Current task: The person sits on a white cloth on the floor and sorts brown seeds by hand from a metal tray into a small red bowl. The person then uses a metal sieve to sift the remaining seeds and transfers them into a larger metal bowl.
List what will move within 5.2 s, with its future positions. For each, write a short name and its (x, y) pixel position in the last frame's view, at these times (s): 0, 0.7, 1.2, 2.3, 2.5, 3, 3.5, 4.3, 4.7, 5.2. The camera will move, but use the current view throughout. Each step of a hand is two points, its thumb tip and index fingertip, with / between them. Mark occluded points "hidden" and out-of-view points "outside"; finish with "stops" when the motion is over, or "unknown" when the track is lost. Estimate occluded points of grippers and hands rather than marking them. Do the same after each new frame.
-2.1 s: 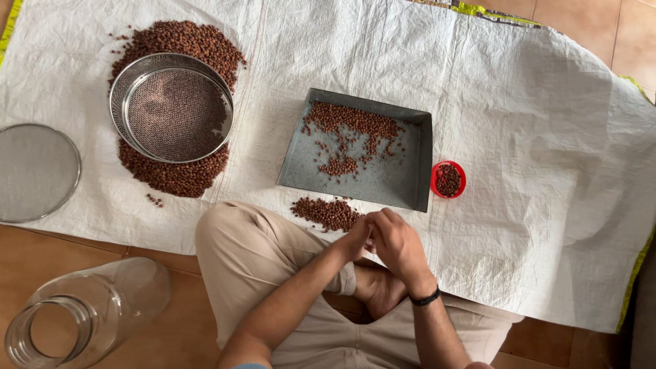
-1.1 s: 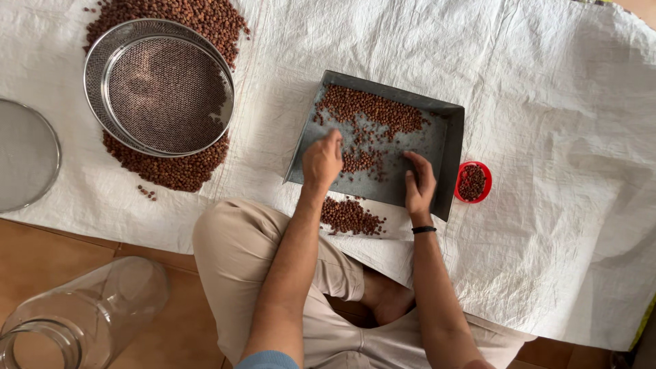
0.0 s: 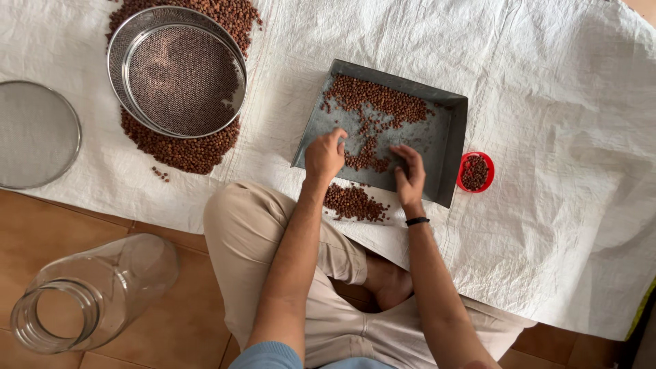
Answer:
left hand: (344, 144)/(343, 137) (363, 143)/(363, 140) (361, 146)/(360, 141) (343, 143)/(339, 144) (339, 148)/(335, 145) (368, 170)/(378, 203) (384, 199)/(388, 205) (351, 161)/(355, 150) (336, 148)/(338, 160) (340, 165)/(345, 160)
right hand: (400, 170)/(401, 146) (386, 169)/(383, 151) (372, 167)/(373, 162) (388, 162)/(387, 157) (374, 154)/(374, 150) (394, 189)/(386, 188) (407, 211)/(403, 208) (405, 216)/(401, 212) (407, 187)/(409, 169) (404, 187)/(397, 167)

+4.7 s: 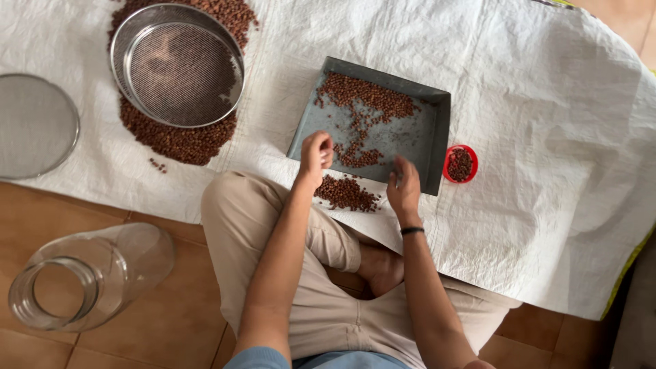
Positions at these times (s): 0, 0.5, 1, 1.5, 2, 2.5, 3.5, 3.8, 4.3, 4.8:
left hand: (327, 136)/(328, 147) (331, 155)/(335, 150) (336, 157)/(336, 155) (333, 152)/(341, 144) (307, 134)/(315, 135) (252, 127)/(260, 128) (251, 124)/(262, 128) (259, 124)/(268, 129) (275, 127)/(284, 132) (259, 183)/(268, 197)
right hand: (395, 173)/(397, 156) (393, 175)/(386, 156) (378, 170)/(371, 153) (372, 167)/(366, 159) (360, 172)/(351, 150) (335, 179)/(322, 159) (302, 179)/(300, 178) (304, 179)/(302, 176) (294, 186)/(296, 179) (340, 214)/(331, 215)

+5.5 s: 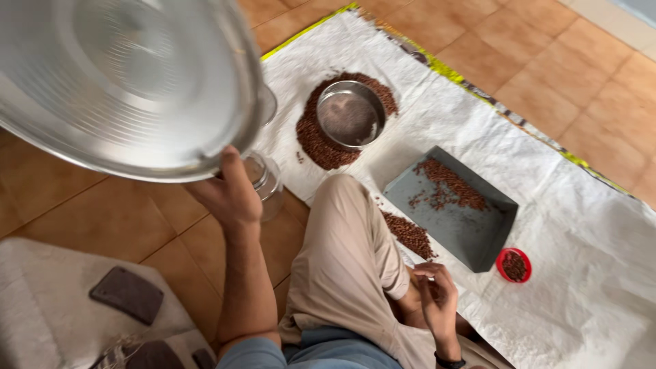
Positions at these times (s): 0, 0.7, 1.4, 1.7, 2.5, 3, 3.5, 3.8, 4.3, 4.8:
round steel plate: (123, 67) (431, 190) (440, 219) (422, 205) (426, 194) (426, 195) (454, 226) (464, 238) (460, 243) (450, 247)
left hand: (229, 147)/(224, 144) (396, 245)/(394, 242) (397, 233)/(392, 236) (393, 222)/(382, 225) (396, 207)/(396, 211) (399, 214)/(394, 216) (406, 193)/(400, 195) (330, 131)/(332, 126) (332, 136)/(332, 137) (334, 133)/(334, 135)
right hand: (420, 277)/(416, 271) (497, 285)/(508, 262) (461, 268)/(458, 262) (471, 262)/(474, 260) (401, 142)/(395, 125) (456, 222)/(459, 217) (471, 259)/(473, 253) (473, 269)/(482, 263) (471, 276)/(477, 271) (463, 276)/(469, 273)

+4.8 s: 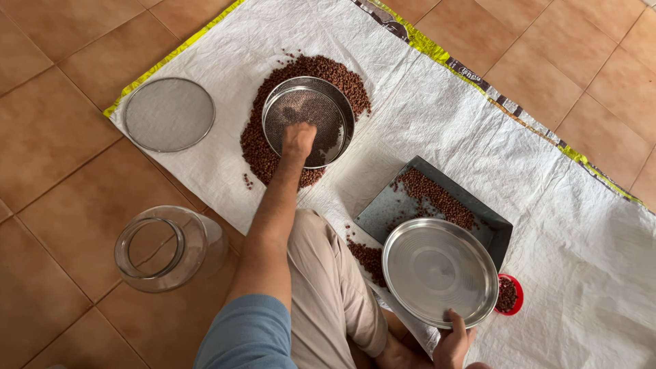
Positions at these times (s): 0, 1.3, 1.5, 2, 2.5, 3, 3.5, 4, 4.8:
grey rectangular metal tray: (438, 212) (438, 212) (438, 212) (438, 212) (438, 212) (438, 212) (438, 212) (440, 238) (470, 222)
round steel plate: (440, 273) (435, 275) (434, 275) (433, 277) (436, 289) (443, 292) (417, 210) (387, 166) (386, 168)
left hand: (303, 133)/(303, 134) (384, 97)/(384, 100) (389, 122)/(385, 132) (383, 218)/(398, 225) (403, 236)/(412, 253) (396, 268)/(381, 286) (369, 220)/(364, 233) (354, 199)/(353, 215) (356, 201)/(354, 216)
right hand: (454, 311)/(461, 304) (452, 314)/(460, 305) (452, 314)/(458, 307) (448, 322)/(455, 314) (457, 338)/(463, 329) (463, 338)/(464, 334) (509, 271)/(513, 267) (482, 285)/(490, 281) (477, 264)/(486, 250)

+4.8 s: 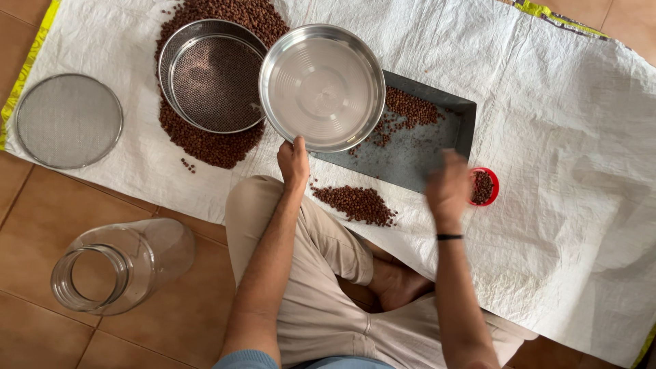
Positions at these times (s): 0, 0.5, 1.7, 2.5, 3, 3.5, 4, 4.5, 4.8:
round steel plate: (322, 88) (323, 91) (331, 86) (336, 86) (339, 90) (347, 95) (366, 99) (402, 129) (406, 131)
handful of brown seeds: (355, 204) (355, 204) (355, 204) (355, 204) (342, 189) (347, 191) (411, 189) (398, 144) (403, 158)
left hand: (299, 137)/(304, 154) (300, 140)/(306, 155) (307, 137)/(309, 151) (311, 133)/(315, 151) (313, 135)/(316, 150) (319, 137)/(320, 154) (332, 142)/(333, 157) (354, 154)/(348, 172) (359, 156)/(351, 174)
right hand: (441, 165)/(448, 149) (382, 203)/(380, 182) (341, 198)/(337, 177) (347, 191)/(336, 178) (326, 200)/(327, 180) (327, 192)/(336, 191) (414, 178)/(407, 197) (401, 132)/(403, 133) (473, 156)/(483, 144)

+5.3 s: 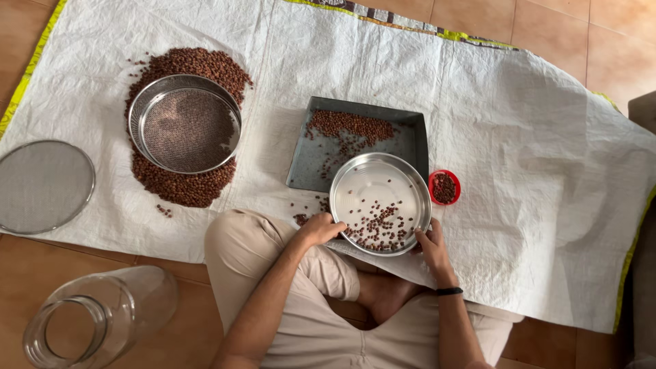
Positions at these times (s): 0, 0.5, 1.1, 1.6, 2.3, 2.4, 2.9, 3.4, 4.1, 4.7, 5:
grey rectangular metal tray: (361, 144) (361, 144) (367, 124) (361, 114) (361, 114) (361, 114) (361, 114) (361, 114) (361, 114) (361, 109) (362, 120)
round steel plate: (380, 204) (377, 201) (291, 149) (293, 135) (367, 177) (370, 175) (364, 173) (362, 173) (365, 173) (382, 148) (393, 132)
handful of brown seeds: (379, 225) (382, 221) (309, 168) (312, 152) (379, 193) (382, 191) (379, 187) (377, 183) (375, 187) (383, 155) (362, 116)
left hand: (343, 223)/(334, 234) (339, 231)/(333, 243) (270, 198)/(271, 215) (277, 182)/(279, 192) (318, 193)/(323, 217) (307, 187)/(314, 206) (392, 153)/(407, 159) (476, 155)/(473, 167) (265, 146)/(263, 144) (294, 139)/(291, 135) (300, 154)/(296, 146)
right hand: (418, 229)/(420, 218) (441, 207)/(432, 207) (418, 146)/(423, 142) (412, 138)/(422, 128) (399, 202)/(398, 196) (400, 202)/(400, 196) (397, 198)/(401, 192) (391, 196)/(399, 193) (392, 205)/(394, 192) (412, 174)/(416, 169) (420, 149)/(431, 142)

